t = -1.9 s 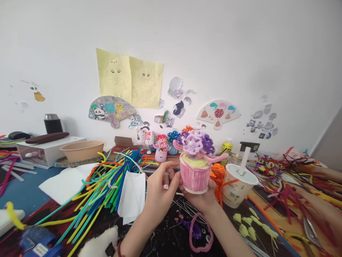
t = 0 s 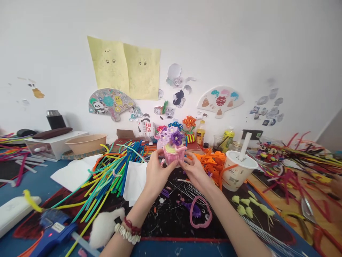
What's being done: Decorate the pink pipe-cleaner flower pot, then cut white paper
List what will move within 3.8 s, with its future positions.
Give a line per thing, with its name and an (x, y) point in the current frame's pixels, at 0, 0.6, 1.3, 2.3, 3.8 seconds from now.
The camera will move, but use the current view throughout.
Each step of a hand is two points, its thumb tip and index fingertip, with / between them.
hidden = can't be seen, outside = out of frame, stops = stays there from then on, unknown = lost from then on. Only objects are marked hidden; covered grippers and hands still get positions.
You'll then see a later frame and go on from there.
pink pipe-cleaner flower pot with purple flowers: (174, 149) (172, 154) (173, 160) (173, 157) (175, 158)
short pink pipe cleaner: hidden (167, 166) (166, 168) (171, 168) (179, 158)
left hand: (175, 161)/(167, 152) (173, 164)/(169, 160) (168, 170)/(164, 167) (170, 173)/(172, 170) (179, 161)/(178, 167)
right hand: (179, 162)/(182, 153) (175, 166)/(175, 160) (178, 172)/(178, 172) (171, 168)/(170, 169) (178, 159)/(178, 162)

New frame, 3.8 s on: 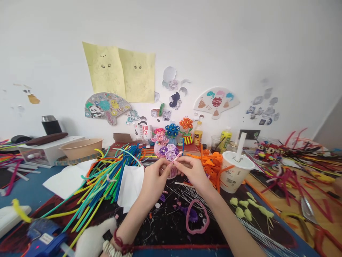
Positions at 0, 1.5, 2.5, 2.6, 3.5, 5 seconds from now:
short pink pipe cleaner: (174, 160) (188, 153) (184, 155) (187, 153) (176, 158) (176, 161)
left hand: (174, 164)/(173, 170) (179, 210)/(179, 208) (148, 218)/(146, 232) (153, 224)/(152, 238) (170, 167)/(169, 170) (171, 171)/(169, 179)
right hand: (173, 161)/(174, 164) (187, 154)/(186, 156) (182, 158)/(182, 159) (185, 156)/(186, 157) (174, 162)/(175, 163) (177, 160)/(177, 164)

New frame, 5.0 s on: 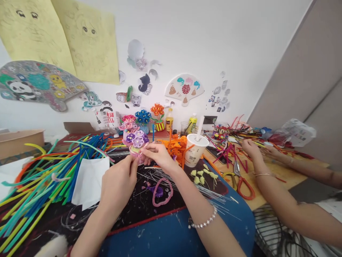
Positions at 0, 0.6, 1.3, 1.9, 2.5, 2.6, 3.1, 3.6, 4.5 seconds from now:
right hand: (142, 149)/(143, 153) (148, 143)/(147, 146) (146, 146)/(145, 151) (140, 152)/(141, 156) (143, 149)/(144, 152) (139, 153)/(140, 156) (138, 155)/(139, 158) (141, 154)/(142, 157) (140, 153)/(141, 156)

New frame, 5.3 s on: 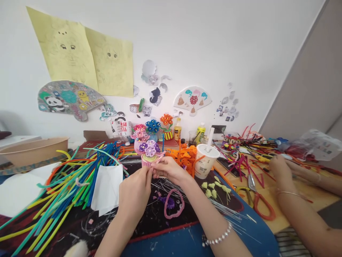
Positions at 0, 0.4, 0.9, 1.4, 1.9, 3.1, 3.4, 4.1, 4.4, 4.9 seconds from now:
scissors with red and yellow handles: (253, 190) (253, 190) (253, 190) (253, 190) (253, 190) (253, 190) (253, 190) (256, 172) (254, 171) (253, 186)
left hand: (150, 172)/(149, 179) (150, 172)/(150, 179) (150, 171)/(150, 176) (144, 167)/(146, 171) (142, 166)/(145, 171) (145, 167)/(147, 172) (145, 166)/(148, 172) (150, 171)/(151, 185) (154, 173)/(152, 185) (180, 199)/(184, 202)
right hand: (154, 164)/(154, 167) (154, 162)/(155, 166) (155, 161)/(155, 164) (158, 157)/(157, 159) (159, 157)/(159, 157) (155, 161)/(154, 162) (153, 159)/(152, 163) (253, 183)/(254, 192) (252, 183)/(254, 190) (255, 211)/(250, 216)

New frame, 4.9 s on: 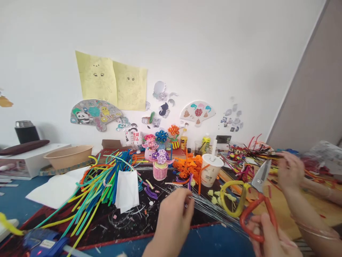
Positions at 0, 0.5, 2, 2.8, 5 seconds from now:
scissors with red and yellow handles: (253, 191) (186, 193) (84, 216) (126, 210) (120, 203)
folded white paper tissue: (127, 190) (127, 190) (137, 189) (165, 192) (168, 199)
left hand: (190, 198)/(193, 201) (190, 212)/(186, 200) (101, 215)/(95, 226) (141, 210)/(130, 220) (137, 203)/(134, 220)

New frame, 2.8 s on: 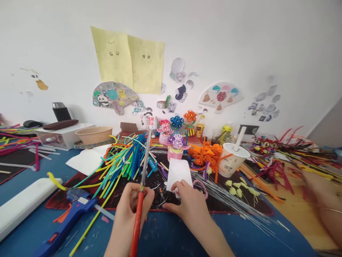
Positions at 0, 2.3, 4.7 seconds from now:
short pink pipe cleaner: hidden (196, 177) (181, 174)
scissors with red and yellow handles: (143, 186) (137, 178) hidden
folded white paper tissue: (179, 175) (185, 182) (182, 202)
left hand: (157, 187)/(147, 194) (154, 181)/(150, 196) unknown
right hand: (167, 204)/(173, 193) (198, 177)/(194, 179) (184, 168)/(180, 168)

